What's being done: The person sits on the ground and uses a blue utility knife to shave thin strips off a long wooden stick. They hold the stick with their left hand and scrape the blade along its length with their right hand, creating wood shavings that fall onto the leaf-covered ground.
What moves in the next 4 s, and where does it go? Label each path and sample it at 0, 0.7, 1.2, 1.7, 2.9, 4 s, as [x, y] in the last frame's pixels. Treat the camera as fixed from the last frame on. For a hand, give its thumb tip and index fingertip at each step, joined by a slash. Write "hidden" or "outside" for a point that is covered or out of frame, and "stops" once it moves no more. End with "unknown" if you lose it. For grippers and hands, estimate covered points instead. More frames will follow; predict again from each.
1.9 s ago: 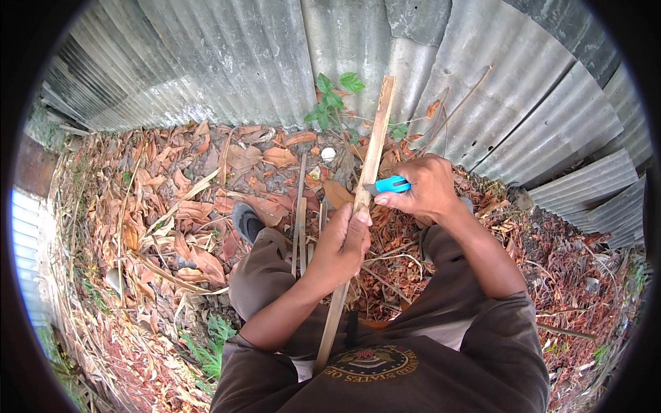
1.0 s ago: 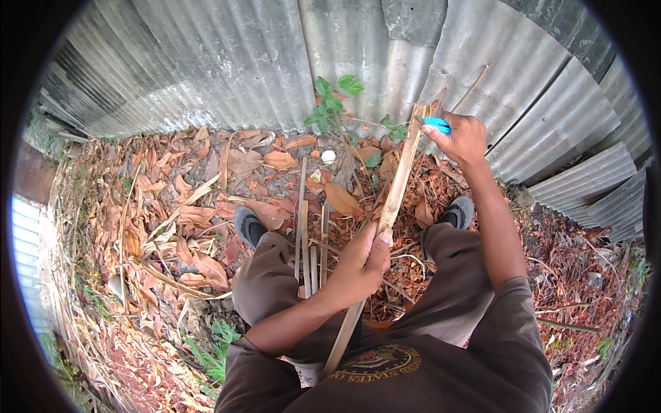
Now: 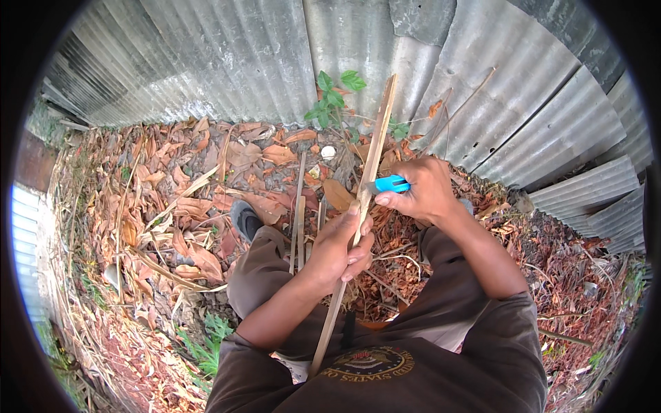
long flat wooden stick: [362, 208] [369, 211] [411, 264] [364, 199] [368, 208] [362, 208]
blue utility knife: [391, 185] [417, 130] [410, 150] [402, 173] [403, 134] [397, 180]
left hand: [351, 205]/[366, 231] [369, 224]/[372, 244] [398, 266]/[392, 285] [364, 208]/[379, 207] [370, 224]/[382, 219] [366, 228]/[363, 196]
right hand: [373, 203]/[404, 185] [399, 138]/[427, 135] [474, 107]/[478, 133] [389, 184]/[414, 170] [392, 144]/[417, 135] [383, 187]/[415, 169]

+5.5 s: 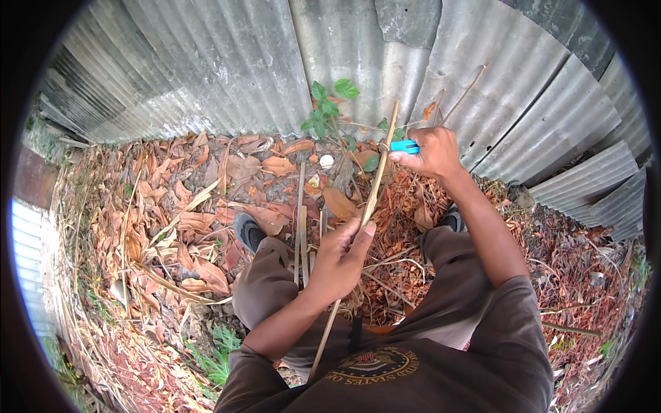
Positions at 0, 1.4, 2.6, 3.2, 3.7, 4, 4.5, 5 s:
long flat wooden stick: [368, 215] [356, 211] [358, 210] [373, 236] [357, 206] [363, 205] [364, 208] [397, 245]
blue utility knife: [405, 148] [387, 174] [391, 179] [435, 112] [396, 167] [390, 175] [392, 163] [457, 109]
left hand: [372, 231]/[372, 210] [363, 228]/[359, 199] [362, 225]/[365, 204] [372, 254]/[369, 224] [352, 217]/[369, 201] [358, 215]/[374, 201] [362, 219]/[376, 207] [390, 252]/[405, 239]
right hand: [387, 160]/[415, 149] [372, 185]/[396, 168] [374, 194]/[407, 180] [417, 113]/[440, 130] [378, 180]/[403, 165] [371, 190]/[407, 179] [374, 177]/[401, 161] [444, 106]/[456, 125]

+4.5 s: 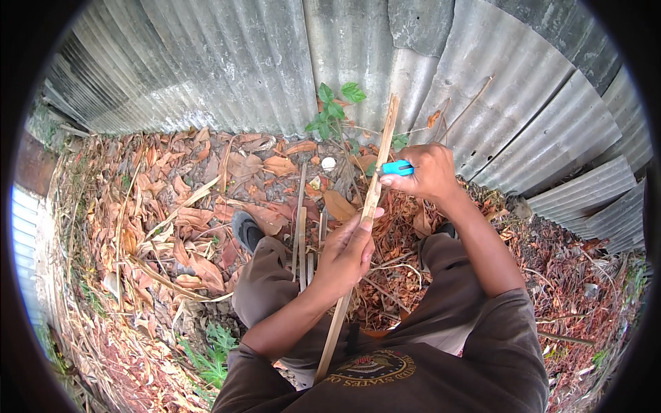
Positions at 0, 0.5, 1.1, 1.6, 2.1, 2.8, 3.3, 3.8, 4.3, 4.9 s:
long flat wooden stick: [369, 212] [400, 250] [373, 214] [370, 215] [378, 226] [373, 220] [369, 222] [389, 252] [367, 210] [366, 215]
blue utility knife: [398, 168] [462, 118] [401, 184] [396, 177] [414, 153] [410, 180] [399, 189] [453, 127] [406, 167] [395, 187]
left hand: [367, 222]/[380, 211] [394, 257]/[408, 243] [371, 223]/[386, 212] [373, 228]/[380, 213] [381, 241]/[389, 225] [375, 234]/[381, 217] [375, 242]/[369, 208] [387, 268]/[387, 234] [360, 221]/[372, 207] [366, 225]/[375, 211]
right hand: [380, 182]/[406, 167] [450, 115]/[460, 133] [383, 198]/[419, 190] [378, 194]/[411, 179] [397, 157]/[425, 154] [396, 191]/[421, 181] [382, 205]/[416, 188] [434, 121]/[453, 140] [390, 177]/[413, 173] [380, 197]/[411, 187]

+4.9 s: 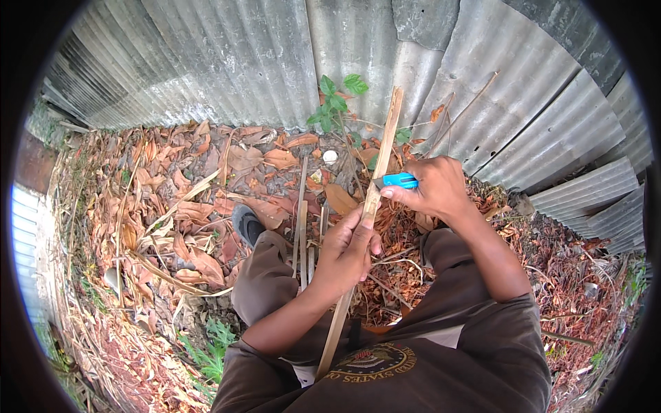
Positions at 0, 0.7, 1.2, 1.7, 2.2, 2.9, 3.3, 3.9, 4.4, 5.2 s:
long flat wooden stick: [370, 211] [377, 225] [358, 210] [369, 211] [369, 212] [419, 277] [373, 208] [383, 209] [381, 222] [393, 242]
blue utility knife: [400, 182] [418, 136] [428, 153] [403, 177] [403, 170] [426, 163] [438, 160] [413, 181] [423, 160] hidden
left hand: [370, 220]/[379, 206] [378, 237]/[386, 218] [356, 223]/[369, 210] [370, 217]/[381, 215] [371, 220]/[381, 221] [409, 283]/[420, 285] [362, 207]/[375, 238] [371, 202]/[384, 232] [372, 217]/[382, 250] [380, 248]/[385, 282]
right hand: [384, 192]/[416, 182] [404, 138]/[433, 144] [413, 156]/[437, 163] [386, 193]/[418, 181] [387, 182]/[411, 161] [488, 119]/[491, 147] [425, 166]/[443, 163] [395, 199]/[426, 176] [409, 167]/[432, 165] [462, 114]/[469, 137]

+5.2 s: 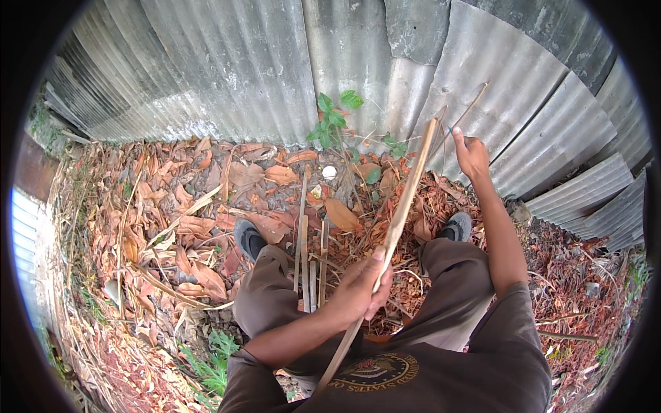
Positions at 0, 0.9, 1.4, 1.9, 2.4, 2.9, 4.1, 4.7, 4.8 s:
long flat wooden stick: [389, 249] [365, 220] [368, 225] [368, 228] [369, 221] [367, 225] [371, 218] [383, 238] [383, 240]
blue utility knife: hidden [395, 186] [399, 173] [450, 138] [400, 189] [393, 193] [403, 190] [430, 137] [431, 147]
left hand: [377, 254]/[383, 286] [357, 223]/[368, 254] [359, 228]/[369, 258] [363, 232]/[373, 264] [357, 221]/[371, 252] [357, 228]/[369, 259] [364, 221]/[376, 249] [378, 245]/[382, 268] [379, 247]/[383, 270]
right hand: [452, 126]/[459, 148] [379, 201]/[409, 187] [383, 184]/[408, 177] [439, 134]/[452, 154] [383, 206]/[407, 191] [379, 208]/[408, 195] [388, 203]/[417, 195] [408, 151]/[430, 155] [416, 141]/[435, 147]

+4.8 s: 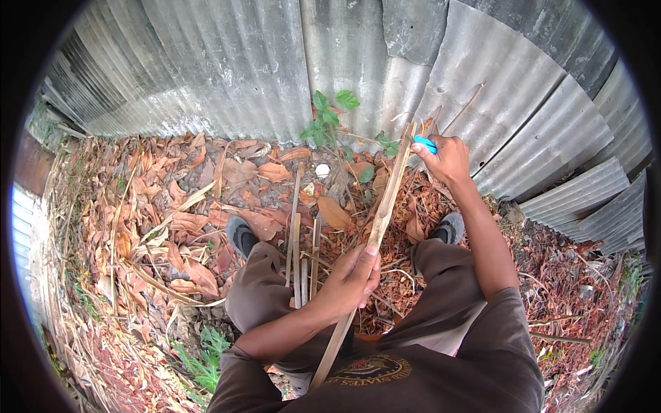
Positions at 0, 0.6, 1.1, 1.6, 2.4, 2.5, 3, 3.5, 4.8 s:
long flat wooden stick: [375, 237] [357, 219] [355, 219] [366, 230] [399, 267] [375, 250] [369, 223] [354, 222] [369, 233]
blue utility knife: [426, 145] [403, 176] [389, 184] [412, 143] [407, 168] [406, 171] [402, 189] [388, 191] [417, 134]
left hand: [371, 244]/[375, 268] [355, 224]/[367, 243] [355, 230]/[364, 245] [366, 238]/[372, 254] [392, 278]/[392, 294] [377, 263]/[379, 278] [369, 232]/[378, 243] [356, 230]/[366, 244] [376, 249]/[379, 263]
right hand: [410, 138]/[430, 145] [386, 187]/[413, 180] [373, 202]/[404, 185] [390, 154]/[416, 154] [472, 140]/[479, 163] [467, 147]/[475, 167] [391, 201]/[412, 193] [373, 205]/[402, 192] [411, 133]/[433, 144]

